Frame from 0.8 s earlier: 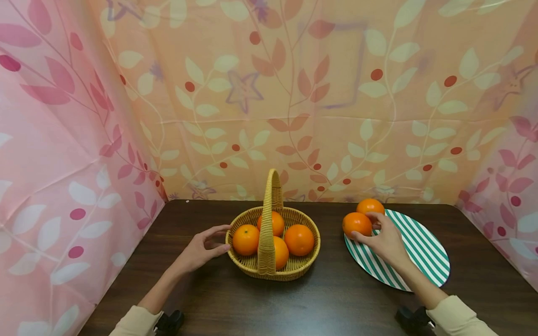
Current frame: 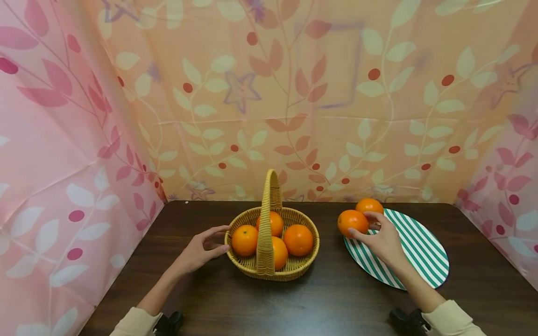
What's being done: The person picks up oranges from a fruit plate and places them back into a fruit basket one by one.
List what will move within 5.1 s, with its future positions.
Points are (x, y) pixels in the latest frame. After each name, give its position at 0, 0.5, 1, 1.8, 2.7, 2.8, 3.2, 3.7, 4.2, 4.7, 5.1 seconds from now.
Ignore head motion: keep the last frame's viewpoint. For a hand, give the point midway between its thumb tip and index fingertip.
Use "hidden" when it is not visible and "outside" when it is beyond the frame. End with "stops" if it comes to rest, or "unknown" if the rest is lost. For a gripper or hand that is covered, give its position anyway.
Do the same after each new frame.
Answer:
round orange: (352, 224) (339, 216) (319, 209) (299, 211) (292, 214) stops
right hand: (357, 222) (345, 215) (326, 208) (305, 209) (313, 213) (317, 213) (330, 214) (350, 214) (381, 210) (391, 209) (388, 206)

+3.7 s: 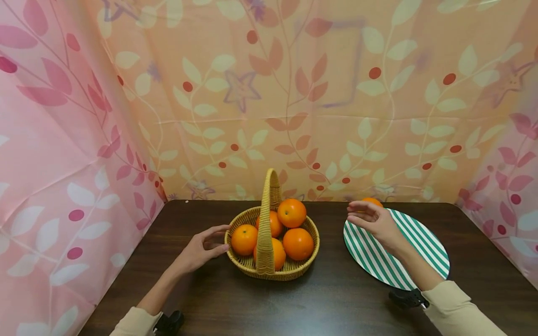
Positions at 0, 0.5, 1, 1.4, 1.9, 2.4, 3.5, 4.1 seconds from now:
round orange: (370, 209) (370, 209) (370, 209) (370, 209) (369, 211) (364, 209) (337, 212) (309, 230)
right hand: (350, 213) (382, 210) (392, 209) (388, 206) (374, 209) (370, 206) (342, 211) (315, 228)

